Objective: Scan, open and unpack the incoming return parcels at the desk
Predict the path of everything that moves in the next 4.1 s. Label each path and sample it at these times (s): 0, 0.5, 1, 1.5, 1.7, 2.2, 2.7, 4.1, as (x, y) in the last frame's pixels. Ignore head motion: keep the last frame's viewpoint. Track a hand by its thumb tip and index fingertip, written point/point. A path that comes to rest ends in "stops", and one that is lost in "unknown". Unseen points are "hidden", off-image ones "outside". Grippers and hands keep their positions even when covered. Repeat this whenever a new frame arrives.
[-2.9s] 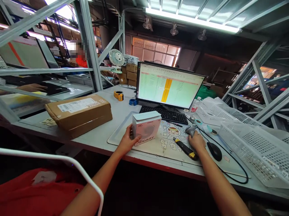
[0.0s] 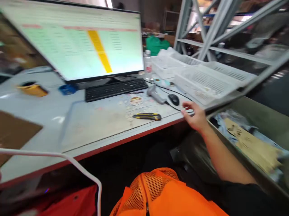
brown cardboard parcel: (14, 133) outside outside (80, 120) (87, 114) (93, 111) (92, 108) (78, 122)
grey barcode scanner: (155, 94) (155, 94) (155, 94) (155, 94) (155, 94) (148, 84) (128, 63) (139, 84)
yellow and black utility knife: (147, 116) (138, 102) (142, 106) stops
right hand: (183, 110)/(183, 103) (140, 105)/(139, 100) (133, 165)/(98, 131) (142, 109)/(135, 79) (152, 93)/(154, 84) (146, 88)/(150, 91) (137, 71)/(142, 77) (132, 89)/(132, 85)

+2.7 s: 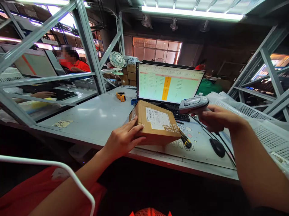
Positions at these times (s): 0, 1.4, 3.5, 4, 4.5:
brown cardboard parcel: (154, 124) (141, 128) (144, 128) (138, 126) (129, 123)
grey barcode scanner: (195, 106) (185, 116) (195, 133) stops
yellow and black utility knife: (184, 139) (184, 139) (174, 141) (181, 147) (187, 153)
left hand: (144, 137)/(142, 127) (129, 134)/(127, 126) (139, 107)/(141, 110) unknown
right hand: (201, 113)/(199, 117) (177, 118)/(178, 114) (166, 134)/(165, 129) unknown

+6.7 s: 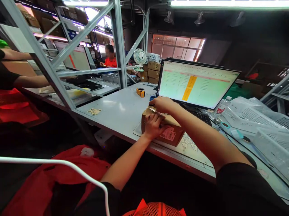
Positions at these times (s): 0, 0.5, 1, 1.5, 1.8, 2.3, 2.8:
yellow and black utility knife: (154, 108) (172, 121) (194, 135) (218, 152) stops
left hand: (169, 124)/(164, 119) (170, 125)/(164, 119) (163, 111)/(165, 103) (164, 111)/(160, 111) (164, 96)/(158, 99) (166, 107)/(157, 106) (164, 106)/(160, 106)
right hand: (156, 107)/(150, 106) (183, 118)/(180, 120) (204, 143)/(197, 135) (177, 122)/(173, 120) (175, 123)/(174, 124) (173, 127)/(176, 117) (178, 150)/(174, 146)

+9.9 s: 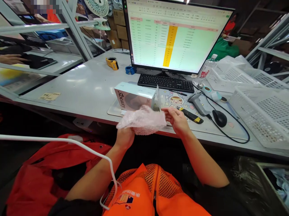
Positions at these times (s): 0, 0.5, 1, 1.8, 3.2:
bubble-wrapped small bottle: (142, 121) (136, 121) (146, 124) (170, 120) (177, 105)
small clear flat packet: (156, 100) (163, 96) (160, 103) (162, 97) hidden
left hand: (135, 115)/(135, 112) (127, 120)/(128, 117) (134, 124)/(134, 121) (156, 123)/(153, 119) (168, 94)/(172, 101)
right hand: (166, 109)/(161, 112) (154, 105)/(150, 103) (159, 106)/(161, 106) (173, 118)/(175, 111) (169, 118)/(169, 102)

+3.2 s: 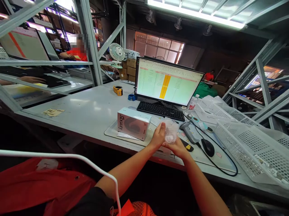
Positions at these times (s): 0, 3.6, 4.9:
bubble-wrapped small bottle: (170, 131) (155, 128) (155, 128)
left hand: (163, 121)/(166, 127) (138, 117)/(136, 115) (129, 118)/(126, 119)
right hand: (162, 142)/(163, 128) outside (205, 143)/(206, 138)

